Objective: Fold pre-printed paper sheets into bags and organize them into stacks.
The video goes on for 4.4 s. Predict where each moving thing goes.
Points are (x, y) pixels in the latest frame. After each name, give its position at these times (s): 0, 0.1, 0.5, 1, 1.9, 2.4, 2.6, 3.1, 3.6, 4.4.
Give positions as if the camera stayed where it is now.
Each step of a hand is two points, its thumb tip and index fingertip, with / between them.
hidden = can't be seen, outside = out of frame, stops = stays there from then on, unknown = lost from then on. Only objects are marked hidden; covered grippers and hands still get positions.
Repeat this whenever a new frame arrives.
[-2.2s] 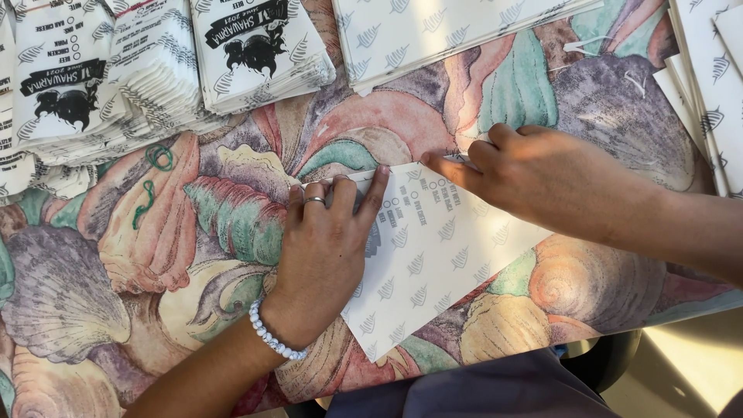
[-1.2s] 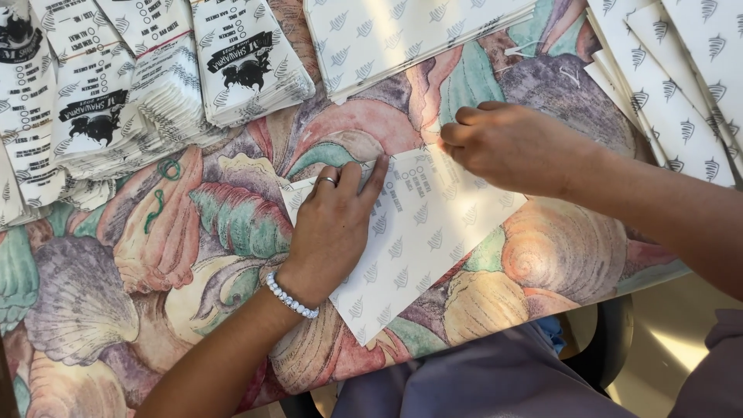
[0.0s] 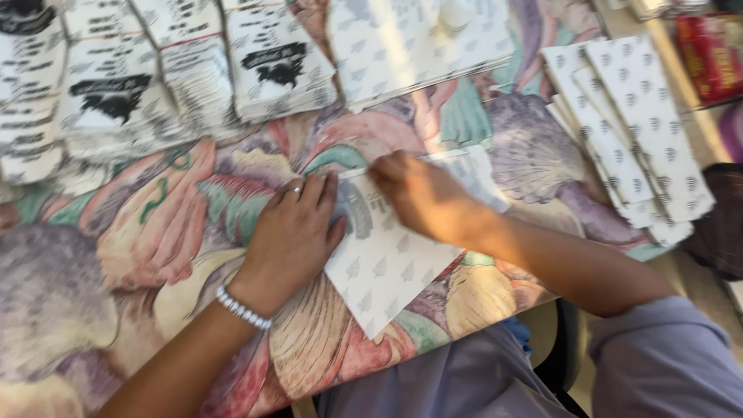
printed paper sheet folded into a bag: (389, 244) (396, 240) (395, 237) (386, 239) (384, 233) (390, 226) (387, 224) (440, 80) (420, 80) (432, 178)
left hand: (349, 219)/(334, 179) (349, 220)/(338, 178) (347, 218)/(338, 181) (342, 214)/(343, 177) (328, 217)/(330, 180) (365, 191)/(360, 165) (393, 180)/(392, 147) (398, 99)/(381, 103) (411, 143)/(393, 116) (358, 176)/(362, 155)
right hand: (403, 175)/(387, 183) (370, 189)/(365, 188) (418, 182)/(412, 180) (382, 187)/(379, 188) (388, 181)/(385, 186) (453, 162)/(447, 160) (459, 159)/(444, 154) (488, 102)/(538, 16) (475, 109)/(489, 84) (435, 125)/(402, 118)

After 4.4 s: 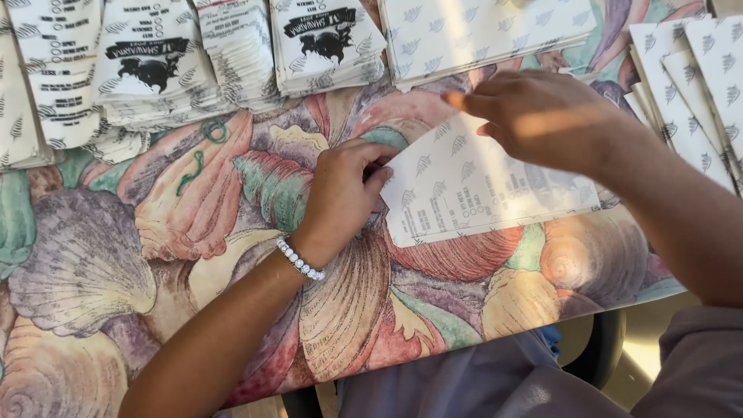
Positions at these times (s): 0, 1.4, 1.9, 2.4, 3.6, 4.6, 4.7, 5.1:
printed paper sheet folded into a bag: (476, 186) (513, 178) (504, 178) (507, 181) (509, 182) (499, 186) (496, 183) (507, 179)
left hand: (392, 174)/(400, 151) (418, 236)/(420, 230) (404, 233)/(414, 233) (407, 240)/(419, 231) (403, 232)/(417, 230) (397, 242)/(460, 221) (393, 236)/(460, 219) (411, 233)/(444, 237)
right hand: (489, 126)/(450, 112) (472, 234)/(457, 224) (511, 220)/(493, 215) (520, 224)/(501, 217) (553, 209)/(546, 208) (585, 141)/(552, 133) (560, 163)/(542, 161) (563, 206)/(551, 204)

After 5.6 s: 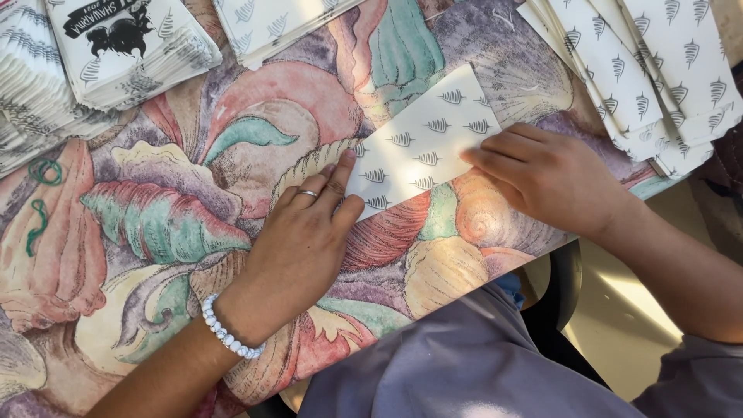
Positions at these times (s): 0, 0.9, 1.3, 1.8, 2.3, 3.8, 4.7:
printed paper sheet folded into a bag: (406, 153) (423, 134) (466, 109) (701, 5) (709, 16) stops
left hand: (333, 232)/(351, 217) (366, 150)/(368, 109) (409, 115)/(399, 122) (359, 47)/outside (310, 13)/outside (259, 45)/(250, 34) outside/(201, 0)
right hand: (474, 170)/(462, 157) (460, 72)/(466, 77) (526, 115)/(602, 37) outside (321, 40)/(318, 39) outside outside

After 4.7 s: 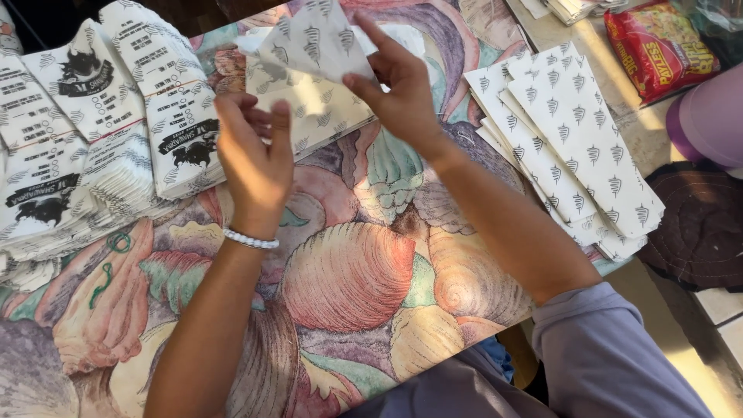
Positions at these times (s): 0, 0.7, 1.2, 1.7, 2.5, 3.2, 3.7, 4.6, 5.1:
bunch of printed paper sheets: (319, 70) (295, 134) (271, 197) (266, 229) (300, 225) (300, 200) (327, 172) (339, 146) (335, 155)
left hand: (283, 103)/(272, 112) (242, 169)/(241, 198) (208, 214)/(208, 199) (203, 245)/(208, 225) (223, 250)/(228, 235) (225, 222)/(223, 211) (253, 187)/(252, 168) (248, 187)/(259, 180) (256, 196)/(258, 184)
right hand: (345, 89)/(357, 32) (367, 81)/(347, 43) (402, 77)/(368, 36) unknown

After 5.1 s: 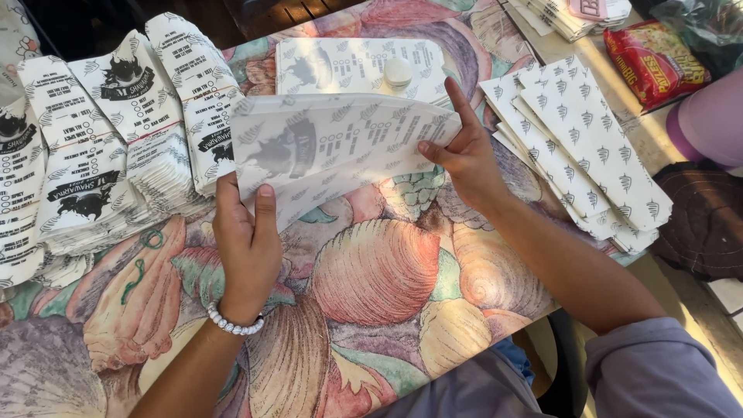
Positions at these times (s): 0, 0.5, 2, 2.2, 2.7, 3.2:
bunch of printed paper sheets: (337, 151) (332, 158) (324, 151) (321, 153) (373, 236) (397, 288)
left hand: (264, 189)/(265, 180) (253, 185)/(258, 174) (266, 182)/(260, 167) (266, 183)/(256, 169) (290, 267)/(276, 241) (322, 243)/(325, 238)
right hand: (418, 151)/(449, 78) (417, 154)/(436, 93) (354, 111)/(351, 93) (350, 113)/(347, 99) (358, 166)/(356, 167) (365, 229)/(370, 223)

